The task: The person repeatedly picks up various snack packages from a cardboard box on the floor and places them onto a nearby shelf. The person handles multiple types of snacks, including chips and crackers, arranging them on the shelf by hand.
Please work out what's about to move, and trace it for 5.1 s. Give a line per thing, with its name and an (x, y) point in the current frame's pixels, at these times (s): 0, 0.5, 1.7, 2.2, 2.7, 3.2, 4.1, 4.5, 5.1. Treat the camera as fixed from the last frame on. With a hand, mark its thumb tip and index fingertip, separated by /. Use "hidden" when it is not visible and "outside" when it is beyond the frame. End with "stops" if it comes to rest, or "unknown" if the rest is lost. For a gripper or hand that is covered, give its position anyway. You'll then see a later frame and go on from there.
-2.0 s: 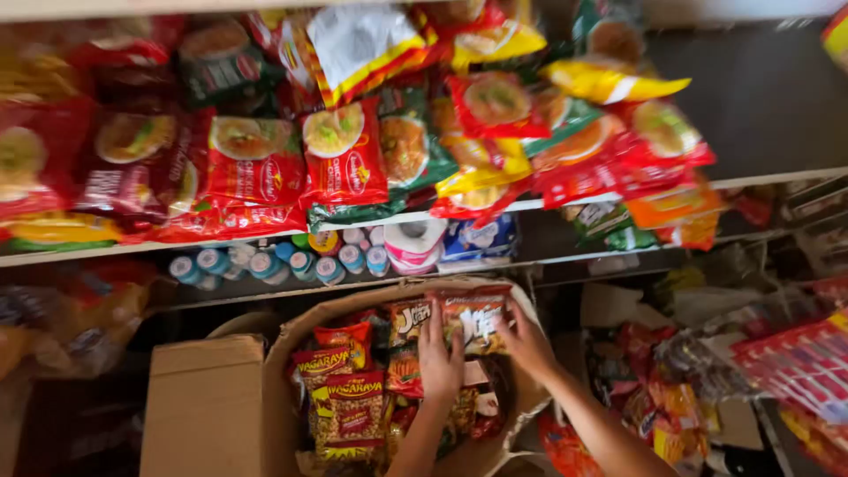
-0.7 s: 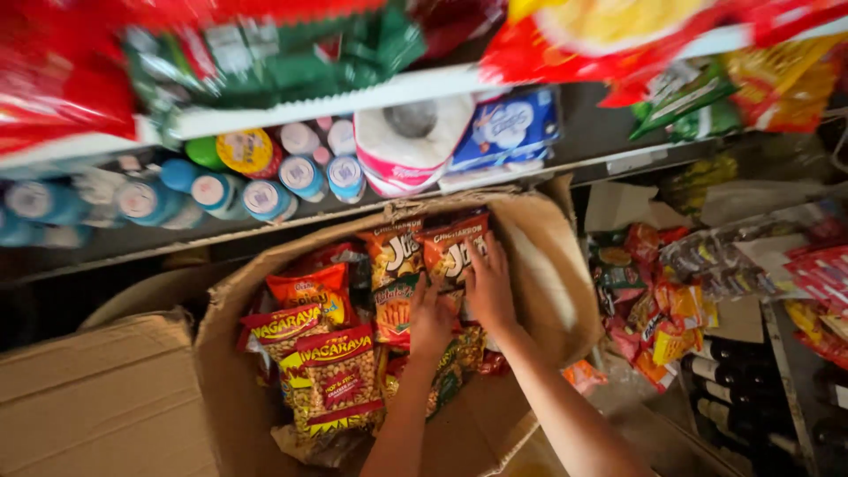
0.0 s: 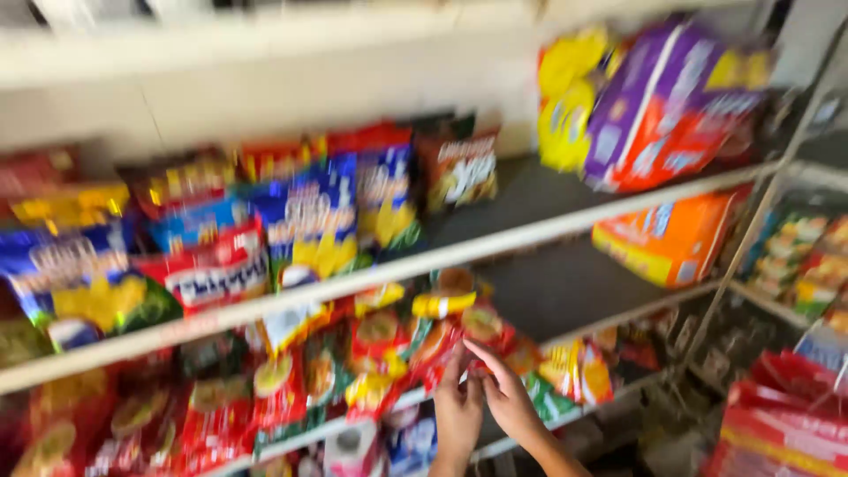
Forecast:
brown Mang Juan chicharron bag: (460, 168) (478, 184) (541, 230) (423, 420) (382, 467) (383, 468) hidden hidden hidden
green Piattos bag: hidden (458, 151) (458, 151) (458, 151) (458, 151) (458, 151) (458, 151) (458, 151) (471, 177)
left hand: (470, 377)/(460, 342) (493, 214)/(477, 180) (511, 252)/(488, 221) (415, 437)/(395, 429) outside/(368, 467) outside/(366, 466) (475, 407)/(458, 369) (485, 209)/(471, 177) (474, 203)/(420, 176)
right hand: (481, 373)/(468, 341) (498, 223)/(491, 182) (552, 256)/(573, 220) (452, 434)/(455, 415) outside/(385, 458) outside/(384, 460) (470, 404)/(469, 377) (508, 208)/(508, 179) (491, 169)/(497, 158)

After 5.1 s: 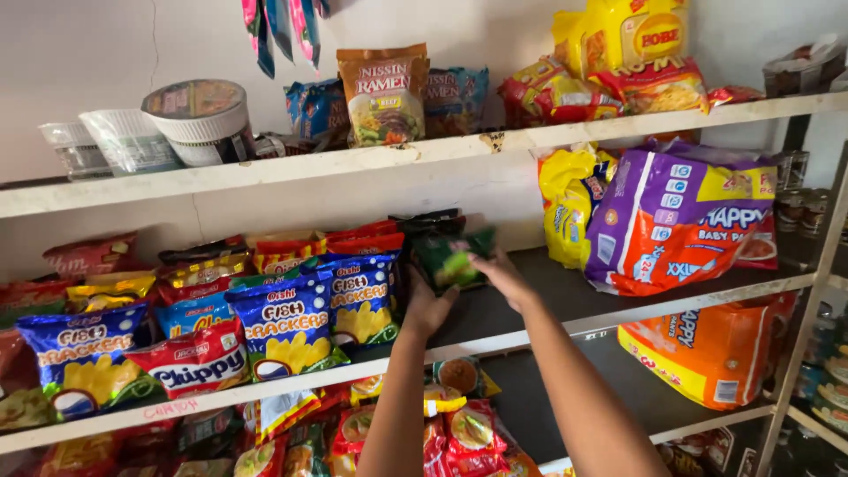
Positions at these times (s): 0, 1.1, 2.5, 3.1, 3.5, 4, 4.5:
green Piattos bag: (454, 262) outside outside hidden hidden hidden hidden
black and maroon snack bag: (432, 225) (432, 225) (432, 225) (432, 225) (432, 225) (425, 241) (451, 237)
left hand: (457, 288)/(410, 261) outside outside outside/(412, 462) (461, 302)/(467, 288) (422, 259)/(384, 244) (445, 265)/(421, 240)
right hand: (469, 256)/(482, 244) outside outside outside/(418, 464) (469, 288)/(461, 273) (451, 253)/(467, 230) (458, 239)/(472, 222)

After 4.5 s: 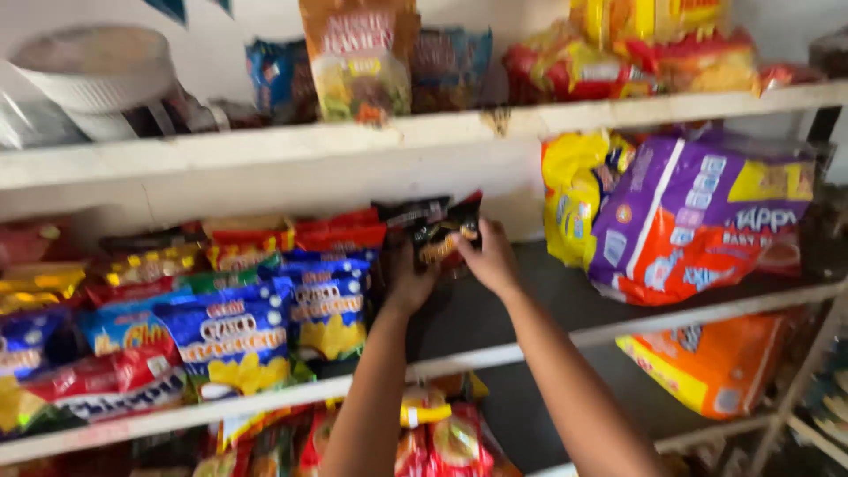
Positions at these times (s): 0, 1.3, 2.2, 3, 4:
black and maroon snack bag: (447, 236) outside outside stops
dark blue Piattos bag: (404, 213) (404, 213) (404, 213) (404, 213) (425, 228)
left hand: (439, 266)/(412, 235) outside outside (454, 407)/(463, 376) (413, 219)/(380, 213)
right hand: (455, 239)/(472, 218) outside outside (462, 387)/(452, 356) (455, 242)/(446, 225)

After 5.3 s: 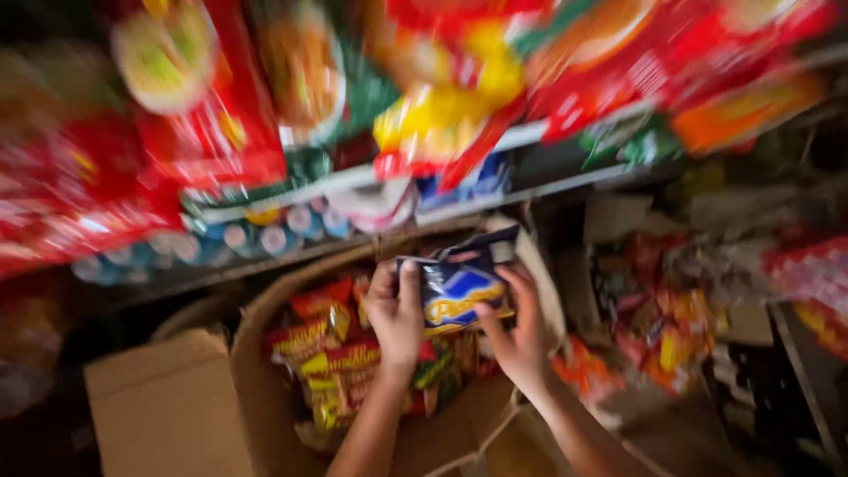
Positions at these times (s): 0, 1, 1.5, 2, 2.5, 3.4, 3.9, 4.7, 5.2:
dark blue Piattos bag: (458, 285) (446, 311) (426, 322) stops
blue Oishi Fish Crackers bag: hidden hidden hidden hidden hidden hidden (414, 337) (386, 290) (371, 312)
left hand: (407, 264)/(417, 268) (445, 337)/(448, 309) (429, 348)/(433, 336) (508, 314)/(507, 275) unknown
right hand: (486, 302)/(509, 269) (472, 319)/(476, 300) (445, 324)/(448, 293) (500, 327)/(498, 272) unknown

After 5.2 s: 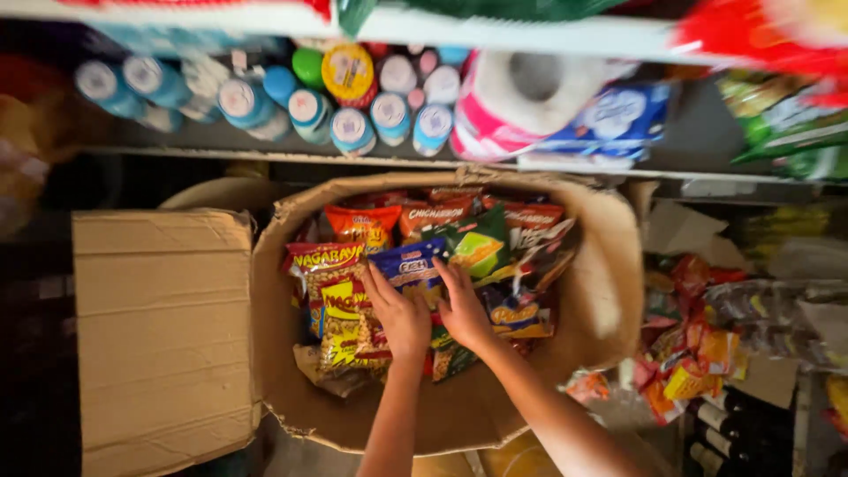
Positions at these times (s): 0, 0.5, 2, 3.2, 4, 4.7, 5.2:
blue Oishi Fish Crackers bag: (409, 270) hidden hidden (430, 271) stops
left hand: (413, 288)/(370, 266) (757, 308)/(758, 200) unknown
right hand: (437, 297)/(434, 257) (671, 306)/(729, 211) unknown

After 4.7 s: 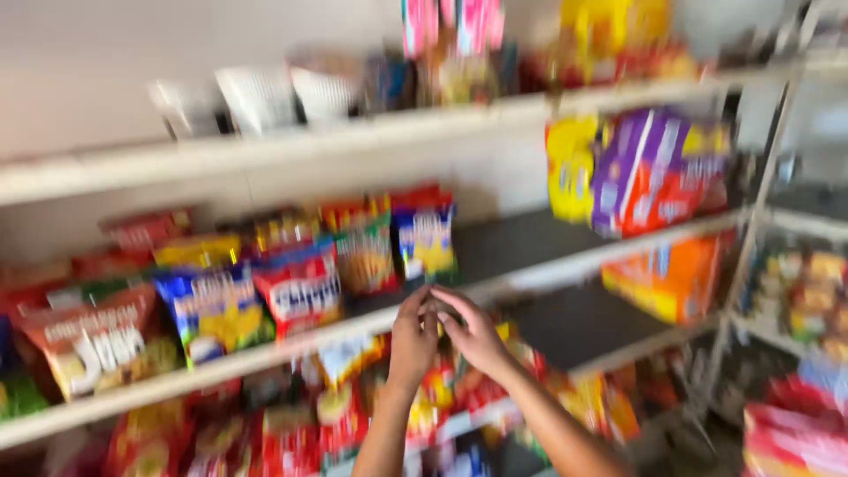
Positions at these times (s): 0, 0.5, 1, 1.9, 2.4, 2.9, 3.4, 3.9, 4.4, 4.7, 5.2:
blue Oishi Fish Crackers bag: (425, 240) (434, 263) (467, 338) outside outside outside hidden hidden hidden hidden hidden
orange Spicy Seafood Curls bag: hidden hidden (419, 238) (419, 238) (419, 238) (419, 238) (419, 238) (420, 256) (433, 250) (465, 244) (453, 425)
left hand: (430, 305)/(425, 285) (418, 290)/(391, 270) (452, 365)/(426, 340) outside outside outside (435, 459)/(420, 434) (430, 288)/(411, 264) (435, 281)/(402, 253) (449, 291)/(430, 255) (423, 444)/(404, 423)
right hand: (441, 316)/(436, 289) (445, 283)/(457, 249) (489, 359)/(487, 343) outside outside outside (443, 464)/(432, 445) (442, 266)/(441, 247) (442, 252)/(450, 235) (469, 248)/(478, 233) (460, 444)/(474, 426)

